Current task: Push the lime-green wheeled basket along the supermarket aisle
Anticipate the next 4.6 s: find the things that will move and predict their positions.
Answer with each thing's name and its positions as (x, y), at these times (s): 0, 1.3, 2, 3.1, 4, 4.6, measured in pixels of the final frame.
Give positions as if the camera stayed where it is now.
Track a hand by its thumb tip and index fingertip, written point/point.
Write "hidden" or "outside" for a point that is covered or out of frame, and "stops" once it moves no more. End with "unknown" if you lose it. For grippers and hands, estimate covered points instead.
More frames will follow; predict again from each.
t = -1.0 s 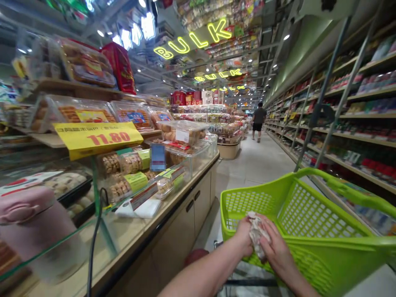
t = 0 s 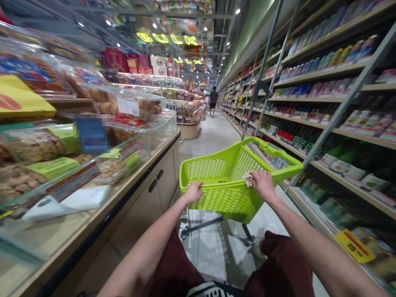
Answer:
lime-green wheeled shopping basket cart: (232, 183) (237, 192) (220, 188) stops
crumpled white wiping cloth: (248, 178) (197, 176) (221, 186) (224, 184) (231, 175) (250, 179)
left hand: (201, 192)/(205, 186) (193, 180)/(196, 179) (223, 194)/(222, 185) (219, 190)/(223, 182) (230, 169)/(235, 169) (212, 189)/(208, 191)
right hand: (254, 180)/(250, 176) (242, 186)/(247, 191) (241, 178)/(239, 180) (247, 179)/(243, 175) (232, 181)/(234, 168) (253, 181)/(247, 176)

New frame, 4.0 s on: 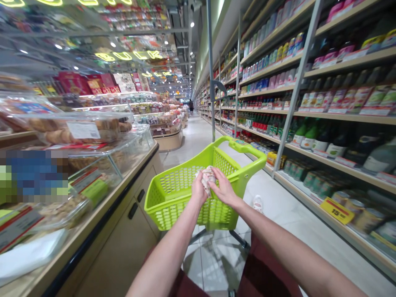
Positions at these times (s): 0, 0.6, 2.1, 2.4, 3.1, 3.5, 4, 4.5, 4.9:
lime-green wheeled shopping basket cart: (201, 190) (202, 190) (209, 183) (209, 182) (211, 180) (211, 180) (216, 177) stops
crumpled white wiping cloth: (207, 177) (228, 175) (220, 177) (218, 178) (214, 179) (224, 178) (230, 188) (231, 190) (222, 195)
left hand: (205, 171)/(212, 170) (193, 196)/(191, 199) (192, 195)/(191, 199) (188, 198)/(189, 196) (192, 200)/(193, 199) (196, 202)/(193, 202) (201, 200)/(200, 195) (203, 205)/(204, 194) (207, 206)/(208, 194)
right hand: (209, 183)/(209, 169) (231, 177)/(225, 173) (223, 175)/(218, 172) (219, 178)/(215, 176) (212, 187)/(206, 183) (227, 180)/(220, 178) (233, 178)/(230, 175) (234, 200)/(231, 188) (225, 199)/(218, 194)

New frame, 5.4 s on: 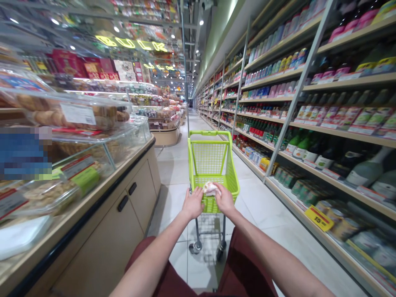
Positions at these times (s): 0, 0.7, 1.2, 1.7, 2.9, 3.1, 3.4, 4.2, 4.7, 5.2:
lime-green wheeled shopping basket cart: (212, 175) (212, 174) (213, 175) (212, 174) (208, 174) (207, 174) (206, 176) (207, 181) stops
crumpled white wiping cloth: (210, 189) (210, 189) (203, 192) (208, 190) (234, 184) (222, 193) (238, 189) (243, 185) (231, 182) (218, 176)
left hand: (203, 203)/(205, 189) (206, 183)/(211, 185) (201, 206)/(203, 191) (197, 206)/(201, 192) (213, 203)/(218, 194) (218, 204)/(222, 191) (211, 199)/(217, 187) (192, 185)/(198, 175) (192, 190)/(199, 176) (201, 188)/(204, 176)
right hand: (219, 194)/(214, 184) (219, 196)/(212, 187) (207, 197)/(201, 191) (213, 197)/(206, 191) (241, 189)/(234, 182) (231, 197)/(223, 191) (245, 194)/(238, 189) (248, 193)/(241, 185) (236, 191)/(231, 183) (221, 180)/(217, 174)

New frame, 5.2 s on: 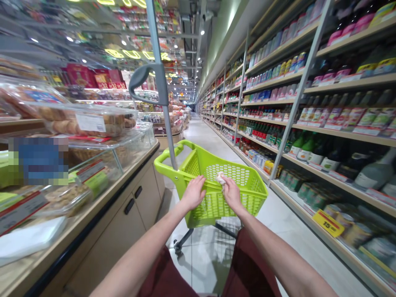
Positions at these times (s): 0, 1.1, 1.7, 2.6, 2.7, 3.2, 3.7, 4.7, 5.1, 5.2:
crumpled white wiping cloth: (221, 179) (199, 172) (212, 181) (231, 175) (217, 173) (246, 189) (215, 183) (236, 182) (219, 182) (235, 186)
left hand: (205, 191)/(207, 179) (207, 180)/(209, 177) (210, 182)/(213, 173) (197, 182)/(199, 169) (195, 184)/(197, 173) (193, 186)/(196, 175) (190, 186)/(194, 176) (196, 191)/(201, 177) (192, 190)/(197, 177) (192, 190)/(196, 177)
right hand: (224, 183)/(220, 177) (228, 192)/(228, 185) (227, 188)/(227, 180) (225, 178)/(225, 170) (218, 180)/(217, 170) (248, 195)/(242, 186) (220, 190)/(213, 183) (239, 189)/(234, 179) (224, 190)/(218, 183) (238, 191)/(232, 183)

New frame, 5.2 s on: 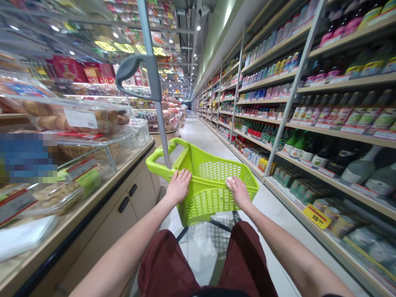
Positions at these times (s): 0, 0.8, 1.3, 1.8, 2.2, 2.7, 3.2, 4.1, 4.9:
lime-green wheeled shopping basket cart: (206, 186) (207, 187) (206, 186) (204, 184) (201, 189) (202, 185) (206, 182) (206, 179) (201, 171)
crumpled white wiping cloth: (230, 182) (235, 178) (221, 178) (177, 169) (162, 129) (158, 148) (170, 165) (222, 176) (226, 175)
left hand: (187, 186)/(192, 174) (191, 187)/(195, 175) (168, 177)/(166, 163) (169, 182)/(169, 167) (164, 179)/(163, 164) (161, 182)/(159, 165) (166, 181)/(165, 163) (193, 186)/(196, 173) (194, 179)/(199, 168)
right hand: (233, 188)/(227, 180) (235, 185)/(229, 177) (224, 182)/(217, 176) (184, 172)/(172, 163) (164, 142)/(155, 137) (165, 158)/(155, 153) (178, 172)/(169, 163) (225, 183)/(220, 175) (233, 182)/(226, 174)

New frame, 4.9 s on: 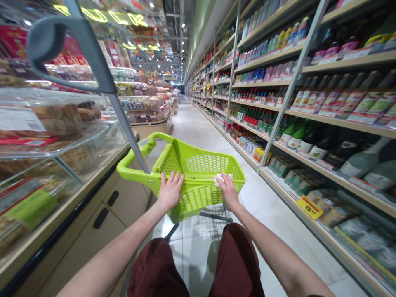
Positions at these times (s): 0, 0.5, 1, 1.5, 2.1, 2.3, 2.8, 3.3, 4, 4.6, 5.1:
lime-green wheeled shopping basket cart: (189, 177) (192, 171) (191, 166) (193, 165) (197, 163) (197, 164) (195, 166) (189, 168) (176, 167) (168, 170) (162, 170)
crumpled white wiping cloth: (218, 180) (197, 171) (168, 169) (177, 175) (184, 174) (183, 174) (187, 170) (173, 175) (194, 165) (174, 159) (182, 156)
left hand: (180, 190)/(185, 175) (178, 185)/(184, 173) (157, 171)/(158, 163) (159, 172)/(161, 161) (158, 173)/(161, 161) (158, 174)/(161, 161) (160, 171)/(160, 164) (159, 176)/(159, 171) (178, 175)/(173, 161) (167, 168)/(158, 157) (162, 174)/(159, 159)
right hand: (226, 188)/(219, 179) (206, 178)/(198, 170) (177, 177)/(168, 168) (182, 184)/(174, 179) (189, 182)/(181, 176) (189, 178)/(181, 172) (195, 170)/(188, 163) (181, 176)/(172, 166) (197, 167)/(191, 161) (181, 165)/(173, 156) (189, 163)/(180, 153)

